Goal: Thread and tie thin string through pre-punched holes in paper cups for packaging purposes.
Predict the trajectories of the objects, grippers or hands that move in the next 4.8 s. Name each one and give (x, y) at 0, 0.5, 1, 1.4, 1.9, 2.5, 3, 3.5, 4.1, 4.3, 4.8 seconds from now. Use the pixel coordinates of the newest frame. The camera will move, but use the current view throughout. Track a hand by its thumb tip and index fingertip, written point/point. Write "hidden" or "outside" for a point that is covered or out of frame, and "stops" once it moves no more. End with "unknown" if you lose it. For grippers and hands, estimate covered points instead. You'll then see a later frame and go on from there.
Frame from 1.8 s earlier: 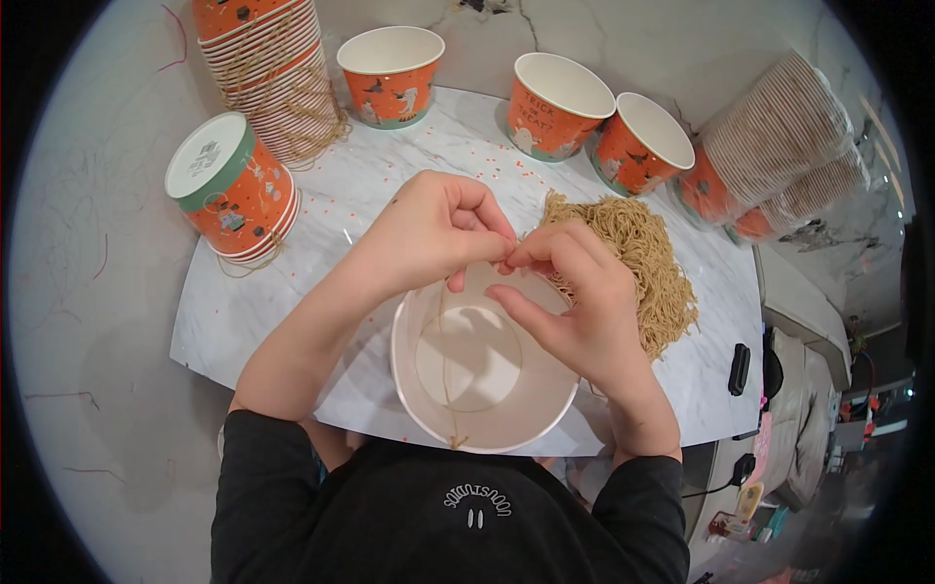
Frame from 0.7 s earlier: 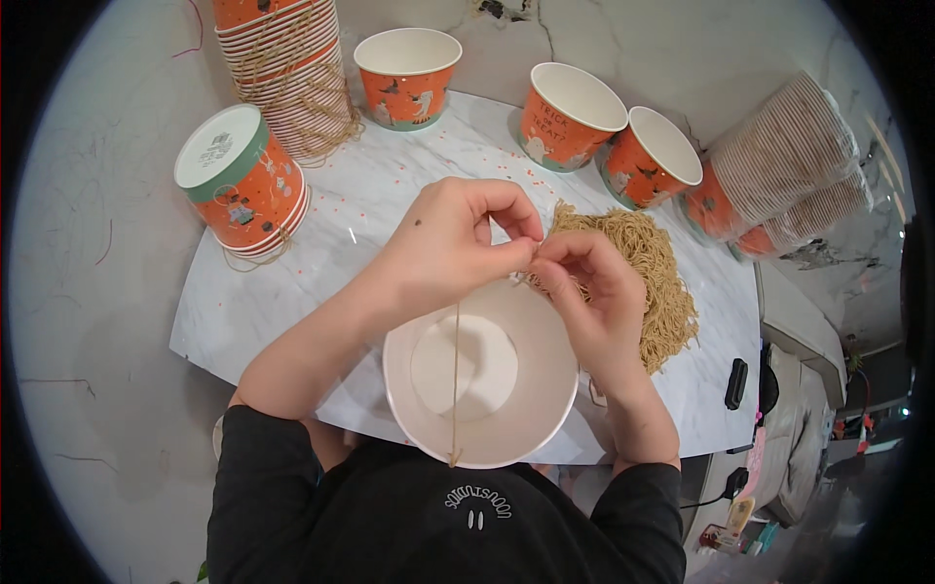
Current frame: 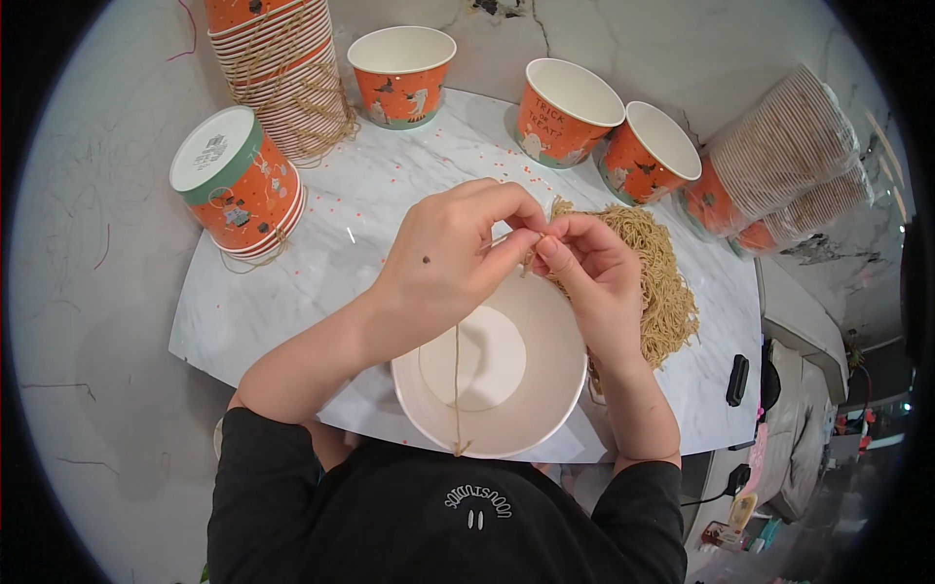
orange Halloween paper cup: (486, 361) (485, 359) (480, 356) (478, 356) (467, 373) (449, 332) (160, 85) (208, 151) (230, 160) stops
orange Halloween paper cup: (649, 152) (649, 152) (649, 152) (649, 152) (649, 152) (649, 152) (649, 152) (649, 152) (619, 159) (582, 137) (468, 254)
orange trick-or-treat paper cup: (568, 112) (568, 112) (568, 112) (568, 112) (568, 112) (568, 112) (568, 112) (568, 112) (517, 101) (470, 97) (521, 111)
thin tan string: (457, 336) (457, 318) (455, 316) (450, 295) (464, 320) (317, 366) (145, 225) hidden hidden hidden hidden
left hand: (526, 238)/(530, 227) (511, 254)/(513, 248) (516, 259)/(506, 252) (491, 249)/(482, 245) (522, 271)/(501, 241) (323, 359)/(284, 307) (144, 227)/(136, 226) (208, 201)/(155, 168) (312, 205)/(244, 130) (441, 248)/(450, 167) (389, 117)/(389, 115)
right hand: (543, 242)/(542, 234) (544, 239)/(532, 241) (527, 257)/(524, 242) (531, 260)/(534, 231) (517, 284)/(514, 268) (511, 285)/(502, 295) (283, 105)/(309, 9) (293, 159)/(269, 108) (573, 143)/(564, 108) (587, 128)/(581, 61) (477, 349)/(459, 296)

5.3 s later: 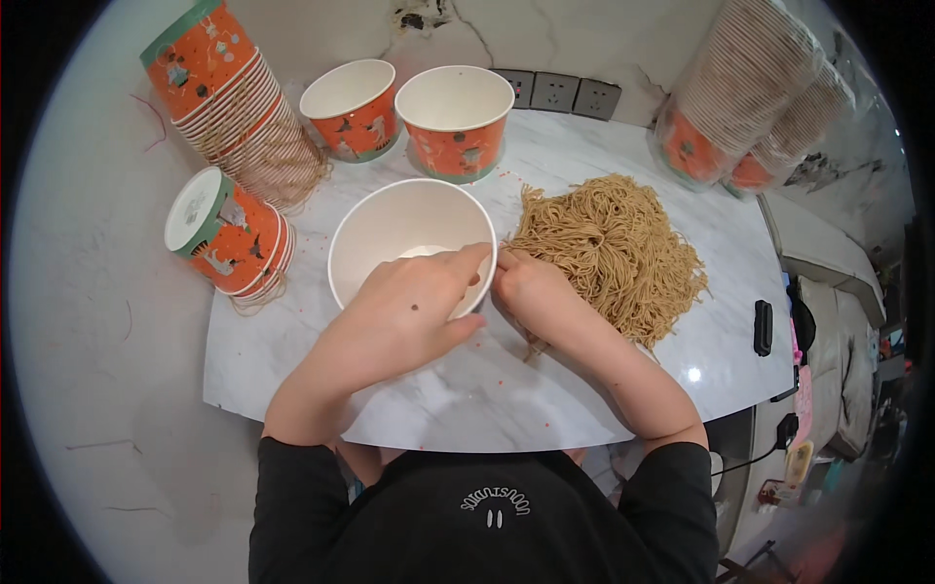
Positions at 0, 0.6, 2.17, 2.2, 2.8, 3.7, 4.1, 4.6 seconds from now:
orange Halloween paper cup: (412, 255) (412, 240) (463, 247) (463, 247) (454, 257) (434, 261) (459, 268) (477, 363)
thin tan string: (507, 251) (412, 248) (502, 223) (501, 223) (499, 219) (490, 226) (496, 241) (502, 253)
left hand: (478, 330)/(485, 256) (407, 261)/(414, 210) (478, 245)/(482, 201) (479, 245)/(483, 200) (472, 222)/(494, 200) (451, 215)/(443, 201) (479, 244)/(490, 200) (511, 273)/(500, 256)
right hand: (505, 293)/(500, 286) (448, 259)/(435, 249) (512, 230)/(513, 218) (511, 231)/(512, 218) (512, 229)/(513, 216) (517, 244)/(507, 221) (507, 237)/(502, 231) (502, 229)/(497, 228)

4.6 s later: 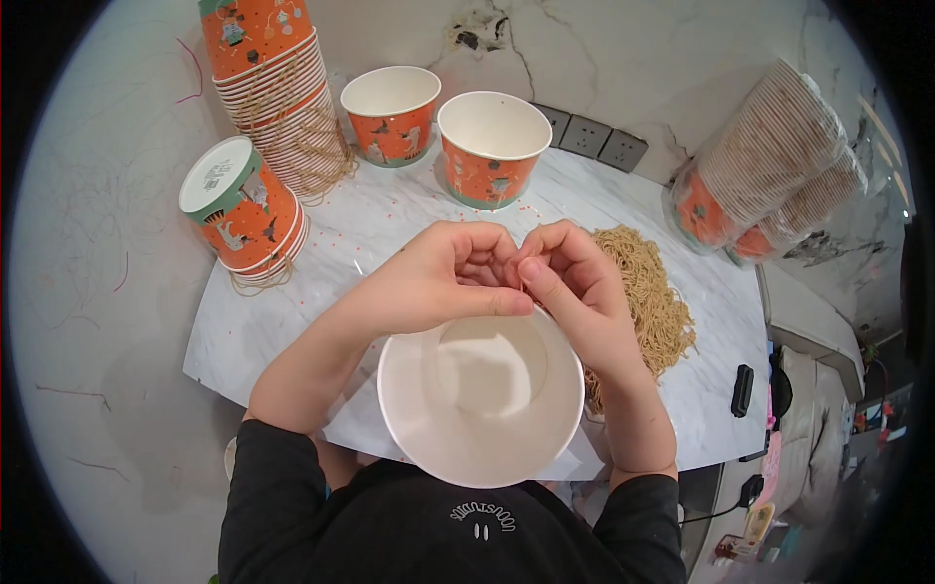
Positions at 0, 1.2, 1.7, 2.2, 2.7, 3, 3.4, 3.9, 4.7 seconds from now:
orange Halloween paper cup: (481, 384) (457, 377) (464, 368) (471, 373) (474, 368) (474, 365) (471, 371) (482, 367) (484, 370)
thin tan string: (523, 285) (532, 292) (511, 256) (505, 267) (510, 262) (517, 266) (508, 268) stops
left hand: (528, 306)/(519, 287) (503, 283)/(502, 284) (499, 272)/(498, 274) (504, 275)/(507, 253) (509, 263)/(520, 232) (499, 267)/(507, 261) (500, 254)/(502, 266) (499, 261)/(499, 265) (500, 252)/(503, 265)
right hand: (527, 263)/(521, 260) (561, 306)/(557, 282) (527, 268)/(518, 257) (526, 264)/(525, 255) (521, 254)/(521, 249) (527, 258)/(522, 252) (517, 263)/(527, 249) (525, 268)/(526, 244) (518, 266)/(525, 256)

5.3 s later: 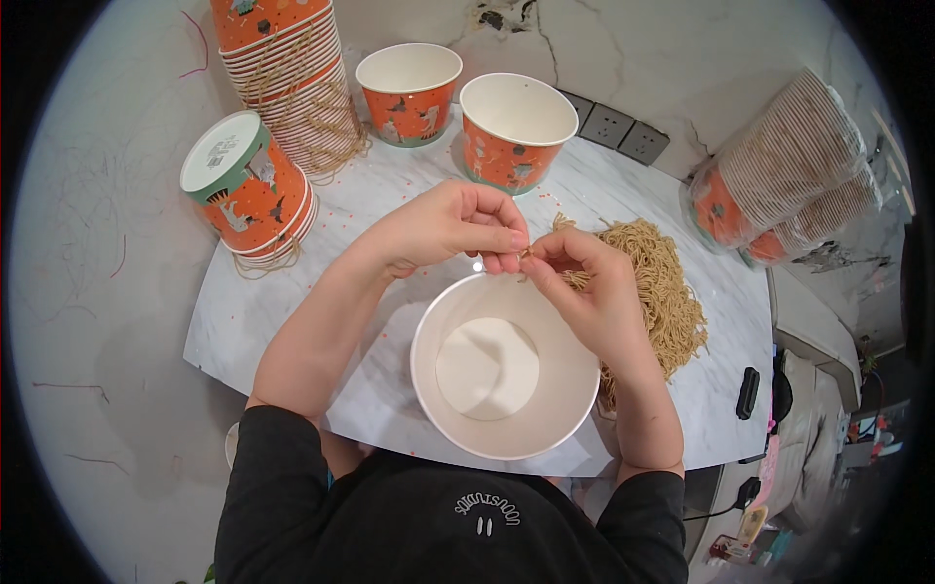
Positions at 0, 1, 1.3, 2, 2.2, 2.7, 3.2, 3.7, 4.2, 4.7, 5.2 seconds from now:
orange Halloween paper cup: (503, 365) (497, 356) (489, 372) (484, 366) (484, 366) (484, 366) (490, 360) (497, 289) (485, 283) (489, 286) (494, 286)
thin tan string: (526, 255) (520, 238) (531, 242) (540, 195) (514, 219) (562, 265) (659, 302) (520, 240) (516, 262) (525, 293) (549, 271)
left hand: (522, 241)/(519, 245) (531, 222)/(540, 203) (535, 236)/(524, 208) (446, 187)/(444, 184) (442, 206)/(448, 194) (537, 265)/(552, 249) (450, 462)/(508, 439) (488, 306)/(517, 278) (496, 271)/(517, 238) (497, 291)/(518, 258) (512, 308)/(533, 265)
right hand: (527, 266)/(537, 258) (521, 259)/(526, 242) (525, 256)/(524, 246) (709, 197)/(696, 194) (678, 196)/(655, 217) (564, 280)/(566, 278) (770, 295)/(788, 280) (576, 320)/(572, 304) (528, 310)/(536, 295) (545, 310)/(552, 299) (558, 285)/(566, 274)

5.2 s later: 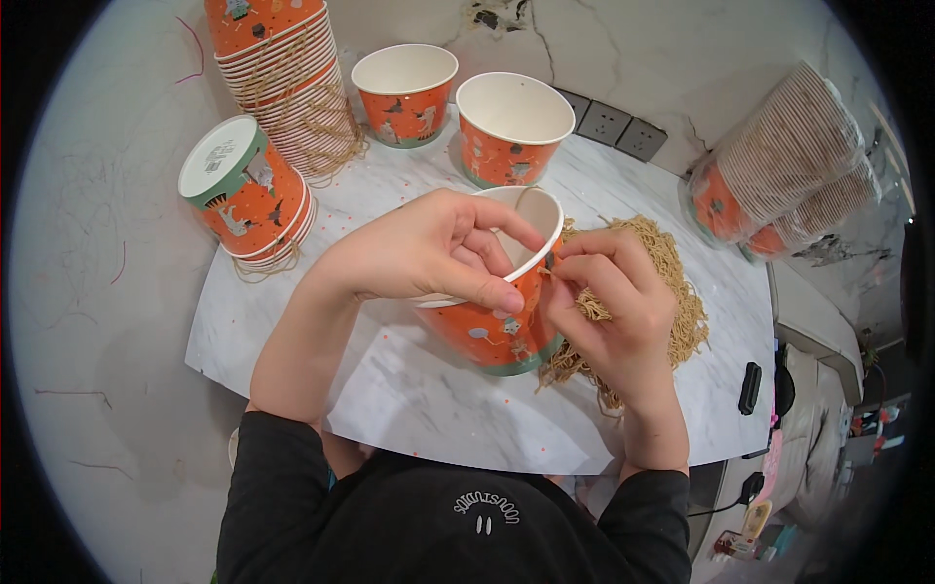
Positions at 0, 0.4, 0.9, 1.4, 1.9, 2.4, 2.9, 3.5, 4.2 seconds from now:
orange Halloween paper cup: (494, 286) (496, 288) (462, 281) (461, 290) (491, 337) (521, 360) (504, 355) (500, 363) (499, 365)
thin tan string: (548, 270) (548, 272) (531, 276) (546, 233) (552, 255) (481, 339) (479, 316) (432, 328) (453, 324)
left hand: (511, 308)/(532, 264) (514, 310)/(542, 269) (513, 284)/(522, 279) (520, 285)/(516, 283) (529, 296)/(529, 301) (517, 281)/(525, 256) (516, 236)/(517, 219) (480, 256)/(485, 241) (506, 259)/(509, 250)
right hand: (557, 284)/(565, 273) (554, 290)/(561, 277) (540, 297)/(547, 282) (558, 286)/(564, 249) (558, 293)/(559, 272) (557, 286)/(551, 266) (528, 283)/(521, 266) (533, 261)/(531, 252) (534, 268)/(541, 252)

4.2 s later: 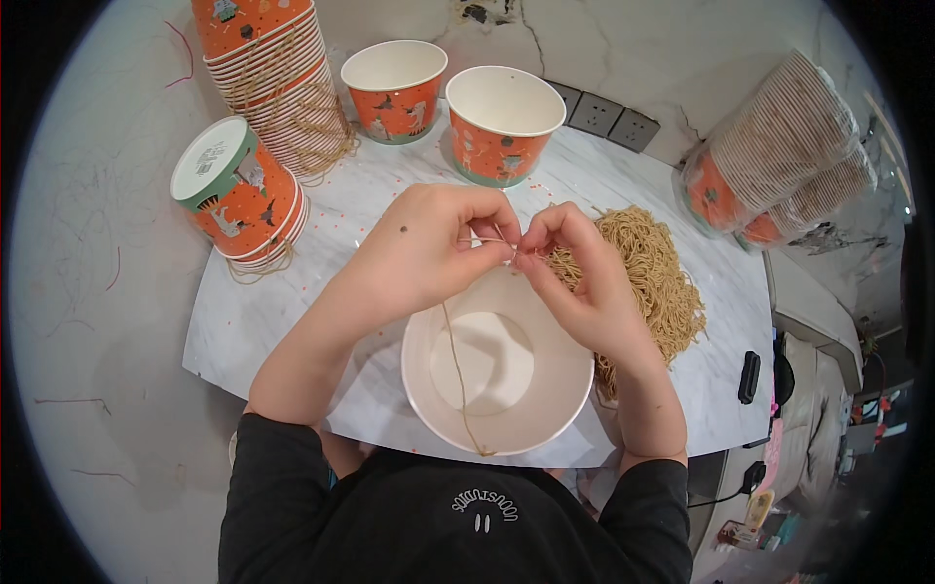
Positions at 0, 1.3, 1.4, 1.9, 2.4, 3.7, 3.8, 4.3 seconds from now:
left hand: (499, 252)/(502, 242) (503, 260)/(503, 254) (502, 261)/(507, 254) (507, 242)/(505, 234) (508, 247)/(509, 243) (515, 230)/(511, 222) (507, 235)/(503, 227) (514, 246)/(502, 243)
right hand: (528, 260)/(534, 244) (517, 275)/(526, 267) (516, 275)/(523, 267) (526, 256)/(534, 247) (529, 257)/(528, 252) (534, 232)/(526, 233) stops

